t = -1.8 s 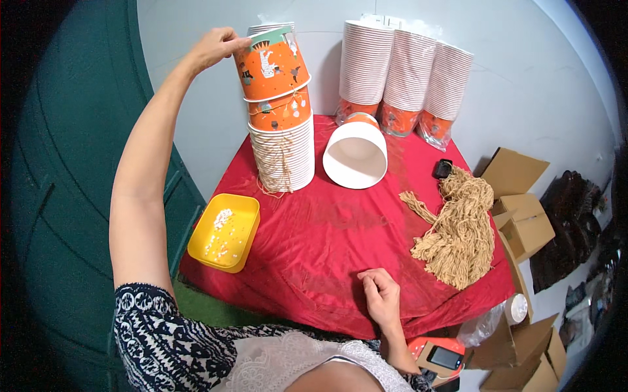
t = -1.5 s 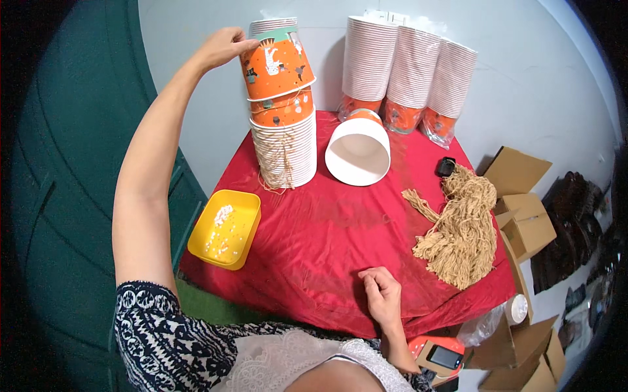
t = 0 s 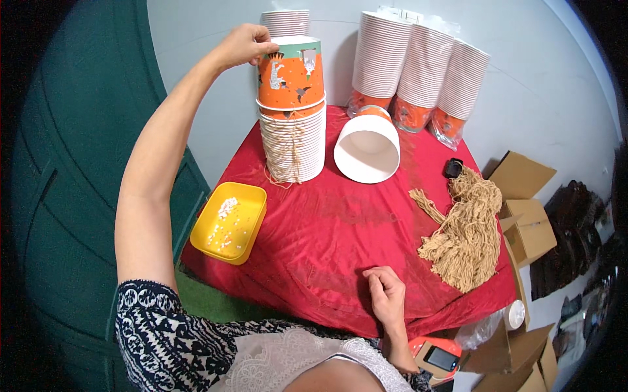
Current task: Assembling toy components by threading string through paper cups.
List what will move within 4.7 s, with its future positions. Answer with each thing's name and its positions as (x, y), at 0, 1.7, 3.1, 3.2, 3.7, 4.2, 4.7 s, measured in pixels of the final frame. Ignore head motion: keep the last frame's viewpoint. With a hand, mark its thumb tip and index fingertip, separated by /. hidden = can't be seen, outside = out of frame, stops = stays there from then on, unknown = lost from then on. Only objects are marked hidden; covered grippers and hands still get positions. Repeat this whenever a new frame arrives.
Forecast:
orange printed paper cup: (290, 74) (293, 80) (297, 84) (291, 84) (295, 84) (297, 90) (297, 90)
left hand: (279, 46)/(265, 50) (276, 57)/(262, 57) (326, 41)/(315, 44) (323, 46)/(309, 53) (328, 48)/(313, 57) (330, 57)/(326, 47) (280, 293)/(278, 290)

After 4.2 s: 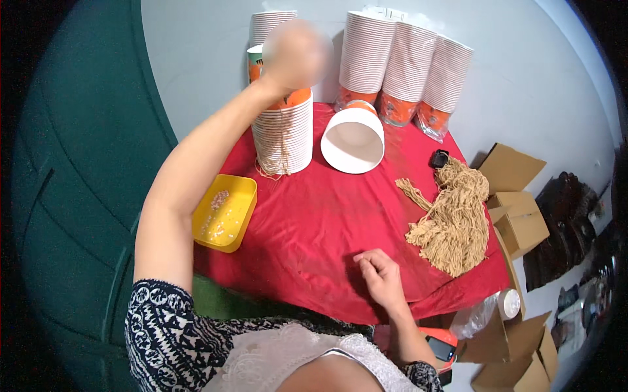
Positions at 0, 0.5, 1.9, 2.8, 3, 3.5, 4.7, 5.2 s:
orange printed paper cup: (352, 141) (352, 141) (352, 141) (352, 141) (356, 142) (351, 143) (360, 170) (362, 169)
left hand: (317, 53)/(313, 44) (272, 275)/(269, 272) (268, 289)/(271, 292) (326, 151)/(322, 153) (327, 149)/(321, 151) (319, 153)/(316, 152) (316, 171)/(315, 170) (303, 189)/(306, 179)
right hand: (363, 262)/(357, 261) (382, 254)/(377, 254) (369, 256)/(367, 255) (387, 191)/(386, 191) (387, 193)/(386, 193) (383, 194)/(381, 194) (381, 190)/(373, 199) (394, 188)/(390, 196)

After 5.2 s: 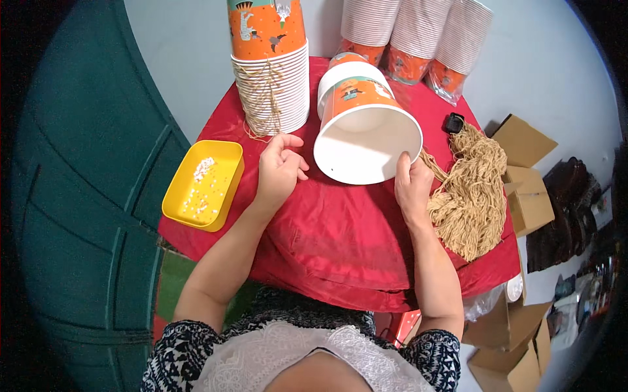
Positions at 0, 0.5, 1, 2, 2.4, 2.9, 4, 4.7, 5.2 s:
orange printed paper cup: (366, 130) (361, 150) (331, 141) (320, 158) stops
left hand: (295, 153)/(299, 142) (317, 191)/(338, 172) (320, 182)/(318, 180) (302, 187)/(299, 174) (299, 185)/(299, 177) (293, 179)/(300, 176) (329, 241)/(311, 254) (311, 257)/(308, 261) (295, 238)/(295, 234)
right hand: (404, 154)/(399, 162) (399, 155)/(390, 164) (430, 145)/(414, 159) (453, 192)/(453, 188) (451, 206)/(449, 200) (445, 206)/(446, 202) (339, 264)/(341, 262) (326, 264)/(321, 266) (328, 254)/(332, 264)

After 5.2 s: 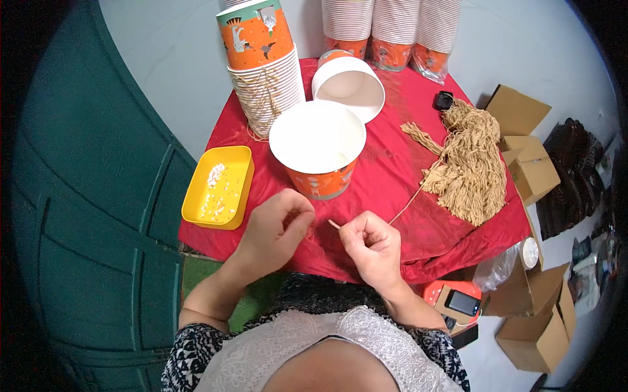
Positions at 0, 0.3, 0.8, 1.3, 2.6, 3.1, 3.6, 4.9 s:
orange printed paper cup: (318, 149) (318, 149) (318, 149) (318, 149) (307, 135) (309, 148) (315, 146) (313, 151)
piece of tan string: (400, 213) (405, 206) (401, 206) (397, 209) (378, 220) (384, 216) (413, 197) (340, 209)
left hand: (310, 219)/(309, 215) (288, 204)/(285, 200) (282, 199)/(278, 195) (290, 182)/(286, 178) (330, 172)/(323, 174) (336, 179)/(330, 183) (340, 173)/(338, 180) (346, 188)/(344, 187)
right hand: (342, 231)/(346, 239) (348, 203)/(355, 216) (345, 190)/(353, 202) (344, 184)/(351, 194) (343, 172)/(338, 188) (343, 170)/(348, 184) (353, 178)/(356, 183) (345, 221)/(360, 217)

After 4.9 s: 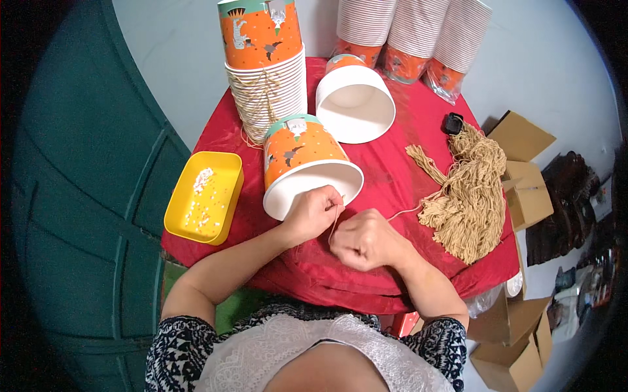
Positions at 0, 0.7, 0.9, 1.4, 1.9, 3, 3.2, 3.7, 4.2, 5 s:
orange printed paper cup: (309, 164) (309, 163) (310, 163) (307, 161) (306, 161) (315, 155) (315, 155) (313, 154) (303, 155) (316, 151)
piece of tan string: (332, 233) (345, 261) (345, 261) (348, 257) (348, 257) (346, 255) (346, 256) (345, 255) (348, 246) (351, 241)
left hand: (339, 208)/(337, 206) (338, 210)/(335, 209) (337, 208)/(335, 208) (336, 202)/(333, 203) (335, 206)/(334, 204) (332, 197)/(328, 192) (335, 198)/(327, 193) (336, 199)/(327, 194) (323, 190)/(320, 190) (336, 196)/(334, 200)
right hand: (336, 251)/(351, 248) (349, 203)/(349, 193) (346, 202)/(349, 199) (345, 207)/(344, 205) (346, 197)/(343, 192) (347, 194)/(341, 183) (347, 194)/(340, 184) (343, 198)/(342, 195) (348, 214)/(343, 209) (348, 213)/(345, 208)

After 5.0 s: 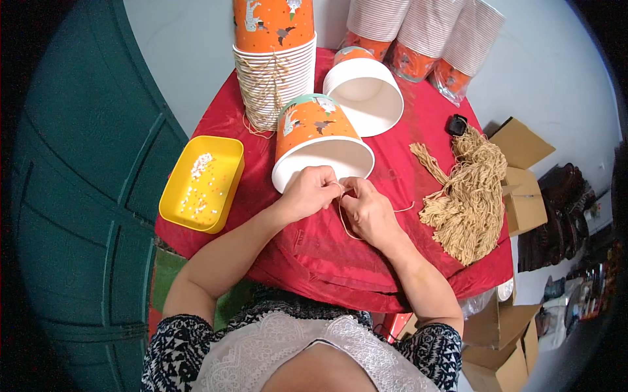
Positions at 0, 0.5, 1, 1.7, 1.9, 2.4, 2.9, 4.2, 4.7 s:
piece of tan string: (349, 235) (349, 236) (350, 236) (363, 198) (367, 217) (365, 249) (364, 249) (366, 245) (367, 244)
right hand: (348, 207)/(345, 201) (349, 203)/(346, 199) (347, 197)/(348, 195) (381, 208)/(385, 208) (386, 206)/(390, 204) (348, 197)/(350, 186) (349, 195)/(349, 186) (342, 189)/(343, 188) (342, 189)/(344, 185)

